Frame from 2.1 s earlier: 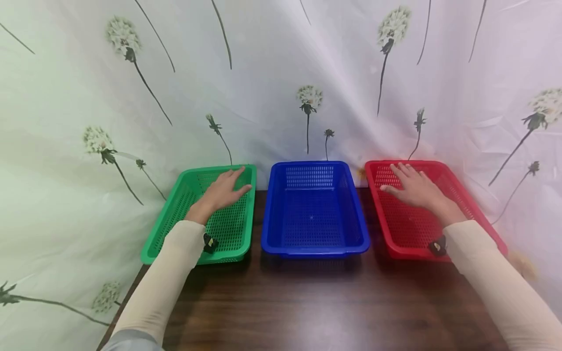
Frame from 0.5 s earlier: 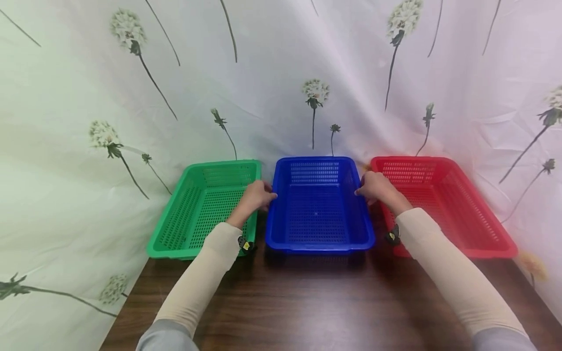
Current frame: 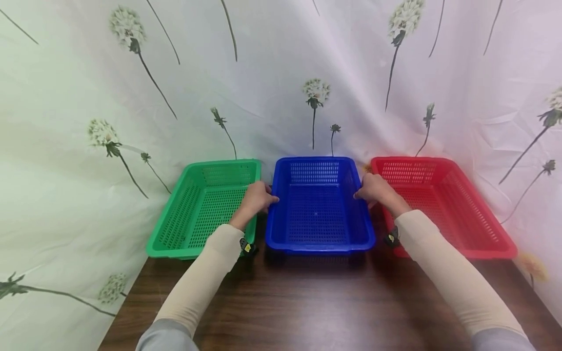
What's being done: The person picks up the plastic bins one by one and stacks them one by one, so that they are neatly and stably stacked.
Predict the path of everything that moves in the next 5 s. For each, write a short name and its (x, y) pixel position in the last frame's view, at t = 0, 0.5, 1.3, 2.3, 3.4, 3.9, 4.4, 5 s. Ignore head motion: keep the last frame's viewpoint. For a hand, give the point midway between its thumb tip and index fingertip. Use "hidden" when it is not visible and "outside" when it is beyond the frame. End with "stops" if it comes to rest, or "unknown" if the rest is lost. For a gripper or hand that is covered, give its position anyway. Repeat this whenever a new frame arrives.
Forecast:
blue plastic bin: (318, 206) (317, 205) (317, 196) (297, 187) (253, 181) (233, 183) (217, 184) (203, 191)
left hand: (264, 200) (264, 200) (259, 185) (235, 175) (192, 174) (173, 176) (156, 179) (144, 184)
right hand: (347, 196) (348, 194) (350, 183) (334, 173) (292, 167) (272, 167) (255, 168) (239, 175)

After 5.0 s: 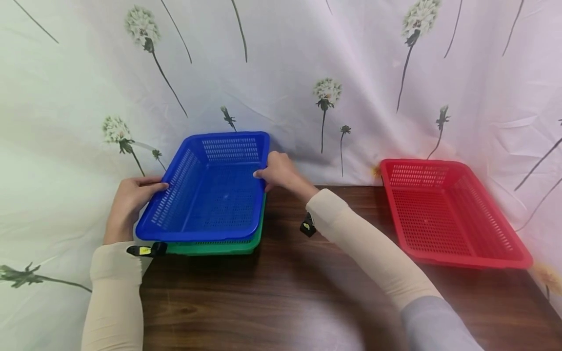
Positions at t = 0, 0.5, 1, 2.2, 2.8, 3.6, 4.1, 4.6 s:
blue plastic bin: (212, 189) (211, 196) (217, 202) (219, 207) (229, 207) (256, 205) (274, 206) (293, 207)
green plastic bin: (214, 249) (214, 249) (214, 249) (214, 249) (225, 253) (253, 252) (271, 254) (290, 257)
left hand: (155, 182) (155, 190) (162, 198) (164, 204) (175, 204) (204, 200) (221, 200) (239, 201)
right hand: (248, 174) (245, 182) (248, 188) (248, 200) (259, 198) (288, 197) (305, 197) (323, 198)

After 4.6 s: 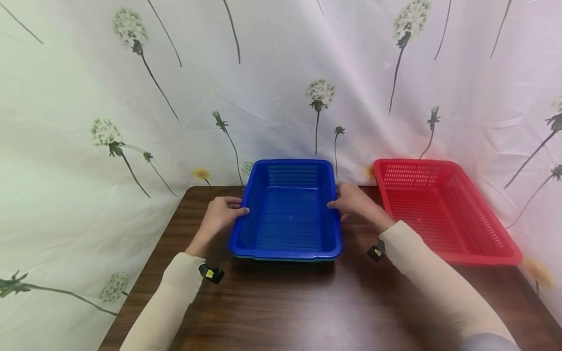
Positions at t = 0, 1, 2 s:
blue plastic bin: (289, 210) (306, 209) (305, 208)
green plastic bin: (287, 260) (306, 259) (317, 260)
left hand: (233, 205) (249, 203) (304, 187)
right hand: (319, 200) (337, 198) (377, 183)

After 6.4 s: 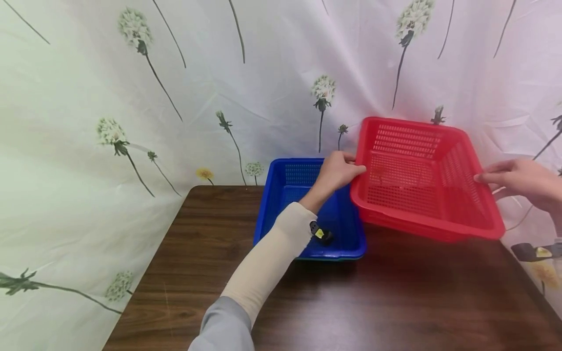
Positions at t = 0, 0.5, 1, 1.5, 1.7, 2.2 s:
red plastic bin: (420, 179) (393, 169) (365, 165) (340, 168) (331, 171) (317, 180)
left hand: (350, 165) (322, 158) (295, 157) (272, 161) (263, 166) (252, 177)
right hand: (463, 177) (440, 168) (411, 163) (385, 165) (375, 167) (357, 176)

